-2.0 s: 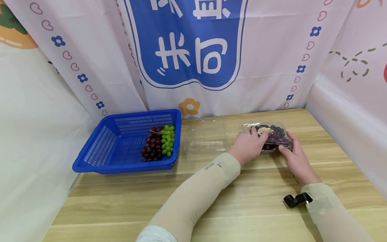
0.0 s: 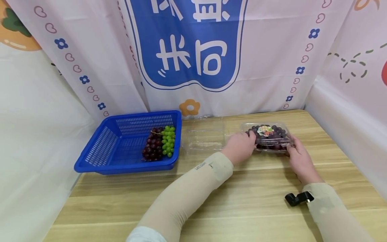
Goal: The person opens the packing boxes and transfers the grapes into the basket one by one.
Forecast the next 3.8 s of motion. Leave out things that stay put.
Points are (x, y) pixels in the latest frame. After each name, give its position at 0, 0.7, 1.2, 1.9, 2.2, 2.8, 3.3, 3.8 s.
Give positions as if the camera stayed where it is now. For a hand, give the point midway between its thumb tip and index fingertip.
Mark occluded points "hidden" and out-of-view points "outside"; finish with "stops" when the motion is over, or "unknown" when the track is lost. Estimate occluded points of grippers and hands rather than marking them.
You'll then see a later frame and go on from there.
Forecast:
bunch of red grapes: (270, 143) (270, 143) (270, 143) (270, 143) (270, 143) (270, 143) (277, 146) (276, 146)
left hand: (248, 138) (249, 138) (244, 137) (244, 125) (242, 125) (265, 135) (270, 143) (271, 143)

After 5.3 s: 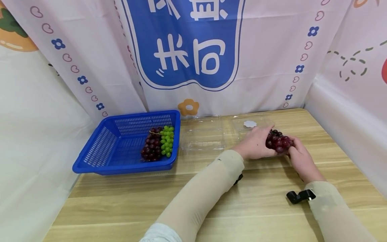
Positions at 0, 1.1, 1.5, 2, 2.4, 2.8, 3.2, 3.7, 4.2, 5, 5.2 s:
bunch of red grapes: (276, 143) (267, 138) (259, 133) (253, 120) (248, 116) (209, 97) (171, 101) (141, 119) (135, 135) (138, 143) (138, 145)
left hand: (271, 138) (269, 135) (259, 121) (246, 105) (240, 96) (203, 73) (169, 77) (146, 99) (135, 124) (135, 131) (138, 130)

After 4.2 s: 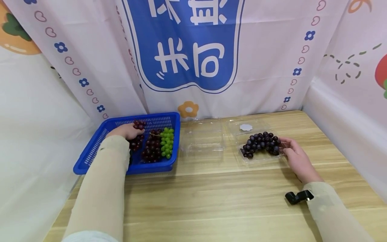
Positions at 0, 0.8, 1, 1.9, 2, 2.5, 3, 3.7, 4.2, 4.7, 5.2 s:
bunch of red grapes: (136, 136) (139, 144) (140, 146) stops
bunch of dark purple grapes: (261, 143) (261, 143) (261, 143) (261, 143) (261, 143) (261, 143) (261, 143) (261, 143) (271, 141) stops
left hand: (135, 126) (135, 133) (139, 132) (138, 130) (139, 129) (160, 115) (195, 119) (234, 133) (257, 139) (261, 141) (264, 142)

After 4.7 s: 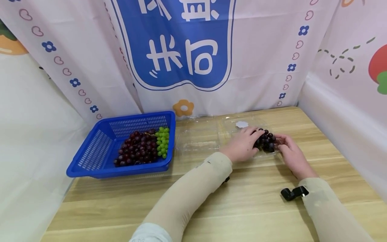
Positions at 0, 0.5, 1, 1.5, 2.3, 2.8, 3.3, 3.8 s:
bunch of dark purple grapes: (262, 140) (264, 141) (263, 141) (262, 141) (247, 130) (242, 121) (220, 119) (186, 108)
left hand: (256, 139) (260, 139) (257, 140) (253, 140) (245, 123) (231, 106) (213, 100) (174, 87)

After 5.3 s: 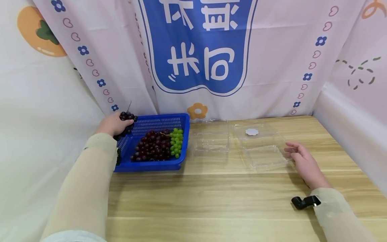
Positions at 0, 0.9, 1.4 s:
bunch of dark purple grapes: (125, 125) (129, 142) (130, 148)
left hand: (122, 116) (126, 130) (125, 132)

